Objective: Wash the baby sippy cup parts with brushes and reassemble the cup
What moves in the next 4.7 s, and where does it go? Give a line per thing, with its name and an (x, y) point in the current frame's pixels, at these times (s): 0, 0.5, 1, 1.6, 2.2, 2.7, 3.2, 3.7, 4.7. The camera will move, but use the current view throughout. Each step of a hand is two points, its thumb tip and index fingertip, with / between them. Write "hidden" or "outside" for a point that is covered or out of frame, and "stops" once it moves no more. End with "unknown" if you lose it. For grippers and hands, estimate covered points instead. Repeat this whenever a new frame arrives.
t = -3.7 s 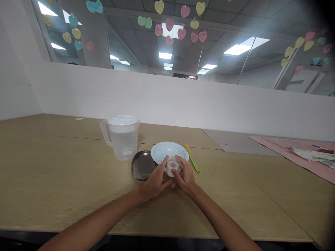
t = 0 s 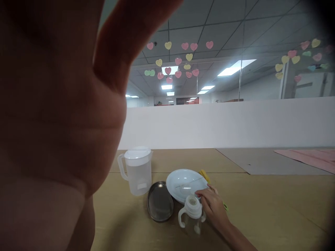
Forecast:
white screw collar: (193, 207) (193, 207) (193, 207) (193, 205) (192, 206) (191, 206) (192, 207) (192, 204) (211, 177)
silicone nipple with weighted straw: (193, 201) (193, 201) (193, 201) (192, 198) (192, 199) (191, 199) (192, 200) (192, 197) (217, 175)
right hand: (201, 196)/(196, 196) (203, 196)/(197, 196) (203, 197)/(196, 196) (190, 208)/(191, 197) (192, 207)/(193, 200) (196, 206)/(189, 195) (198, 204)/(196, 184) (193, 206)/(190, 194) (214, 177)/(211, 175)

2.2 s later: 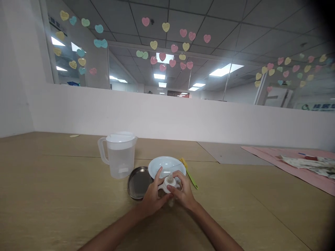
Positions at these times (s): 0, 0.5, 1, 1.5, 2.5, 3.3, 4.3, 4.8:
white screw collar: (170, 185) (168, 185) (169, 185) (170, 184) (189, 162) (178, 172) (182, 169) (184, 170)
silicone nipple with weighted straw: (170, 179) (169, 179) (170, 180) (170, 178) (194, 161) (177, 169) (181, 168) (184, 168)
left hand: (172, 194)/(161, 167) (170, 195)/(161, 167) (170, 195)/(164, 172) (169, 195)/(163, 172) (170, 196)/(166, 175) (170, 196)/(170, 177) stops
right hand: (169, 187)/(171, 181) (173, 185)/(168, 177) (175, 184)/(175, 168) (170, 185)/(169, 176) (192, 163)/(189, 161) (176, 175)/(177, 167) (180, 172)/(184, 172) (180, 172)/(184, 166)

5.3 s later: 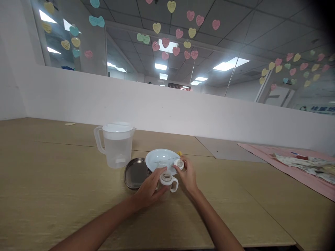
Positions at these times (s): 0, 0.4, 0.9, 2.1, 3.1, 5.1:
white screw collar: (180, 164) (178, 166) (181, 167) (174, 170) hidden hidden
left hand: (167, 187)/(168, 170) (167, 187)/(168, 170) (167, 187)/(168, 170) (167, 187)/(169, 171) (126, 154)/(105, 145) (123, 151)/(100, 147)

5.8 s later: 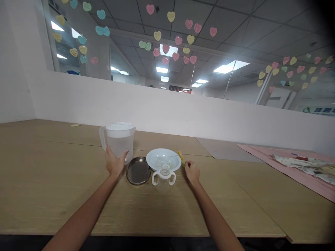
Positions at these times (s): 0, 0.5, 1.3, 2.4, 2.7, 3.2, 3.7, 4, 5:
yellow sponge brush with green handle: (184, 162) (184, 162) (183, 162) (189, 152) (176, 154) (166, 164) (169, 155) (165, 157) (166, 158)
right hand: (187, 162)/(185, 166) (187, 167)/(186, 166) (186, 169)/(186, 167) (196, 159)/(193, 159) (187, 159)/(185, 161) (177, 163)/(177, 163) (182, 159)/(180, 158) (180, 160)/(176, 160) (180, 161)/(177, 159)

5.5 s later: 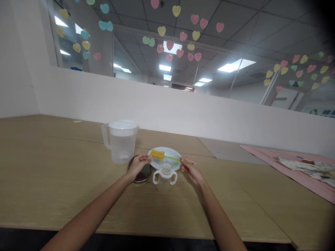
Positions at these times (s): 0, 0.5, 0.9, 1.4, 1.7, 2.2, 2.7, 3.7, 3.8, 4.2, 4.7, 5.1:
silicone nipple with weighted straw: (149, 157) (149, 155) (148, 155) (148, 155) (148, 155) (152, 159) (152, 158) (150, 157) (149, 156) (140, 149) (141, 153) (142, 157)
left hand: (152, 160)/(150, 158) (151, 157)/(151, 158) (150, 156)/(150, 161) (150, 157)/(149, 160) (150, 156)/(149, 156) (154, 161)/(154, 160) (153, 160)/(153, 159) (150, 157)/(149, 162) (149, 156)/(149, 162) (136, 149)/(140, 154) (139, 153)/(141, 160) (143, 158)/(140, 164)

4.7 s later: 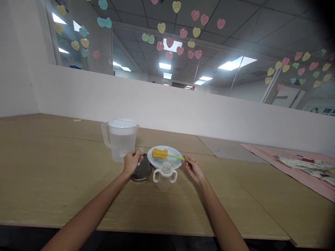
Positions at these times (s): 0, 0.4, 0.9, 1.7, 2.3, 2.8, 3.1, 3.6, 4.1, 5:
clear dome cap: hidden hidden hidden (157, 149) (155, 154) (156, 152) (147, 151) (144, 157) stops
silicone nipple with weighted straw: (141, 152) (142, 155) (140, 158) (135, 163) stops
yellow sponge brush with green handle: (172, 156) (173, 155) (184, 157) (190, 151) (178, 157) (173, 156) (175, 156) (179, 157) (184, 157) (190, 155)
left hand: (140, 152)/(142, 159) (143, 156)/(140, 162) (149, 155)/(150, 156) (156, 153)/(157, 152) (157, 161)/(159, 156) (158, 155)/(156, 148) (150, 153)/(148, 146) (141, 162)/(145, 147) (161, 162)/(163, 165) (171, 166)/(174, 160)
right hand: (185, 157)/(183, 156) (186, 156)/(185, 155) (199, 153)/(195, 156) (200, 153)/(197, 157) (191, 154)/(188, 157) (187, 154)/(183, 157) (188, 154)/(186, 157) (194, 153)/(190, 157) (199, 153)/(193, 157) (209, 154)/(201, 157)

